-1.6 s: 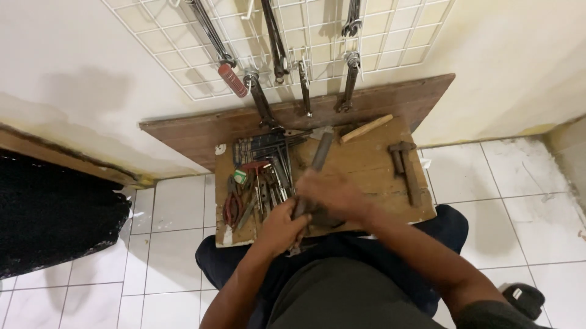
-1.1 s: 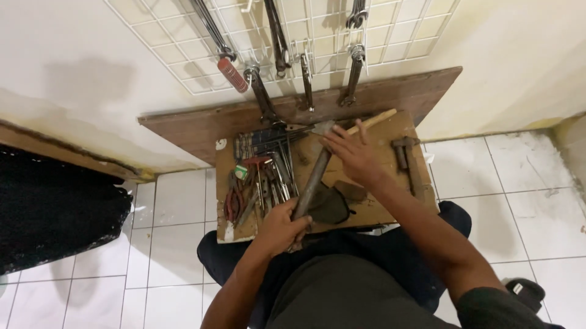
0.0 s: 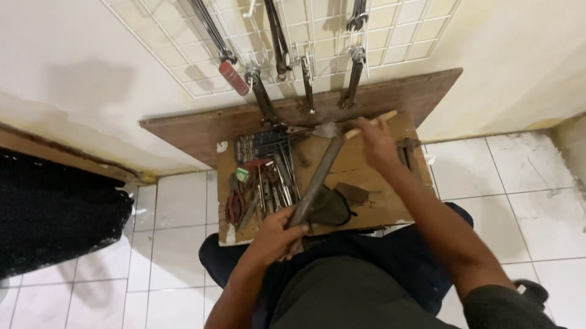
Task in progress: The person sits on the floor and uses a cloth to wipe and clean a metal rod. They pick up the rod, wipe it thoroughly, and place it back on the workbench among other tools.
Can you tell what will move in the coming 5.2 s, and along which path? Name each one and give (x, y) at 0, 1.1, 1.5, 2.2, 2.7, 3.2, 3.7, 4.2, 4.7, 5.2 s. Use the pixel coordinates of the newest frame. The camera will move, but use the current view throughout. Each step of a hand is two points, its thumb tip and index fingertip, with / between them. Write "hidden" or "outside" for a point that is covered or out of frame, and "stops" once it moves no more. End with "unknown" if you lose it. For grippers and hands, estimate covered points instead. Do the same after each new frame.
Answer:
gray metal rod: (313, 187) (306, 189) (308, 185) (303, 179) (311, 193) (318, 186) (290, 195) (274, 205) (280, 198) (333, 167)
dark olive cloth: (329, 207) (329, 207) (329, 207) (329, 207) (329, 207) (329, 207) (329, 207) (329, 207) (322, 196) (328, 172)
small brown sandpaper piece: hidden hidden hidden hidden hidden hidden (357, 157) (321, 165) (305, 170) (305, 170)
left hand: (305, 229)/(305, 222) (302, 225)/(302, 211) (302, 226)/(300, 210) (298, 219)/(299, 207) (307, 221)/(307, 210) (312, 219)/(311, 210) (289, 218)/(283, 211) (283, 230)/(279, 237) (290, 225)/(286, 231) (331, 212)/(323, 204)
right hand: (363, 135)/(353, 120) (314, 194)/(302, 181) (308, 203)/(298, 187) (368, 132)/(356, 116) (336, 167)/(318, 159) (341, 157)/(338, 138) (361, 151)/(359, 154) (325, 164)/(327, 156) (339, 198)/(338, 195) (328, 199)/(336, 185)

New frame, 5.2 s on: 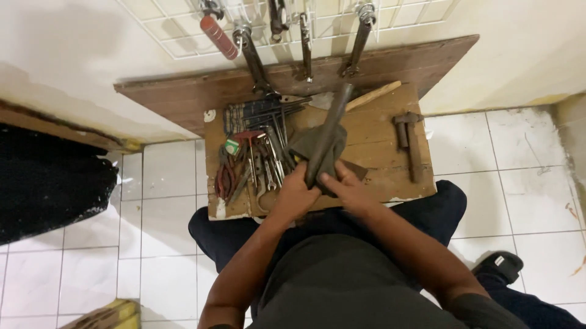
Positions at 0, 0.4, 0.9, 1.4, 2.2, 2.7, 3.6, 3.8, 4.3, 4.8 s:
gray metal rod: (326, 140) (331, 142) (356, 144) (323, 116) (339, 136) (338, 136) (334, 136) (338, 150) (335, 148) (333, 149)
dark olive cloth: (317, 151) (323, 149) (323, 145) (333, 157) (313, 159) (314, 160) (309, 157) (340, 132) (336, 128) (355, 109)
left hand: (321, 188)/(313, 179) (325, 195)/(323, 187) (330, 189)/(325, 190) (307, 176)/(307, 170) (327, 190)/(314, 197) (325, 200)/(308, 208) (324, 190)/(307, 204) (319, 202)/(316, 214) (317, 198)/(306, 202) (309, 187)/(296, 181)
right hand: (318, 174)/(328, 159) (328, 163)/(330, 156) (325, 165)/(332, 151) (333, 176)/(326, 158) (304, 167)/(313, 149) (303, 167)/(309, 146) (316, 148)/(319, 142) (318, 127)/(328, 124) (328, 128)/(331, 126) (343, 113)/(344, 110)

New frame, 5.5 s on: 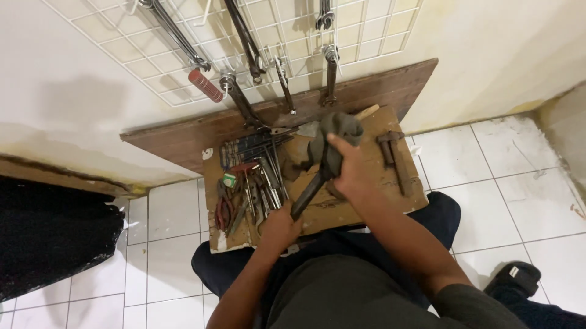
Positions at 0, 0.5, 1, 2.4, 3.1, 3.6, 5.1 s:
gray metal rod: (320, 178) (325, 185) (322, 181) (306, 171) (288, 192) (291, 177) (323, 168)
dark olive cloth: (333, 141) (336, 143) (335, 136) (304, 157) (390, 103) (326, 191) (316, 182)
left hand: (303, 217)/(294, 213) (313, 222)/(304, 215) (313, 215)/(300, 211) (299, 208)/(291, 207) (264, 224)/(253, 217) (254, 155)/(251, 158) (309, 207)/(305, 188)
right hand: (323, 133)/(328, 132) (325, 143)/(328, 144) (320, 139)/(327, 137) (299, 149)/(304, 150) (370, 96)/(386, 100) (333, 175)/(328, 182) (302, 191)/(312, 176)

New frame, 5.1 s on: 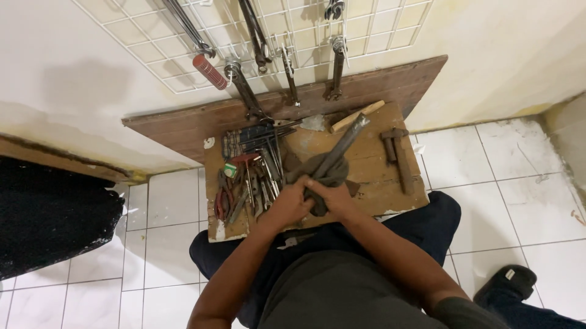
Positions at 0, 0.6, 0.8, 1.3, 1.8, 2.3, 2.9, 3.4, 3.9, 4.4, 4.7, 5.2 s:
gray metal rod: (328, 163) (323, 164) (323, 171) (321, 170) (317, 166) (303, 187) (370, 160) (374, 156) stops
dark olive cloth: (320, 176) (328, 160) (343, 139) (322, 164) (314, 172) (330, 168) (373, 163) (375, 156) stops
left hand: (312, 202)/(309, 182) (314, 203)/(308, 202) (313, 210)/(305, 205) (307, 207)/(302, 203) (302, 207)/(295, 197) (271, 200)/(274, 196) (269, 194)/(260, 180) (289, 210)/(279, 188) (290, 207)/(283, 188) (292, 209)/(285, 189) (292, 208)/(284, 190) (287, 200)/(285, 197)
right hand: (306, 185)/(317, 170) (318, 147)/(328, 143) (331, 131)/(337, 133) (312, 145)/(322, 148) (301, 157)/(311, 157) (329, 177)/(321, 162) (366, 175)/(378, 170) (373, 170)/(385, 158) (374, 170)/(383, 158) (374, 172)/(385, 153) stops

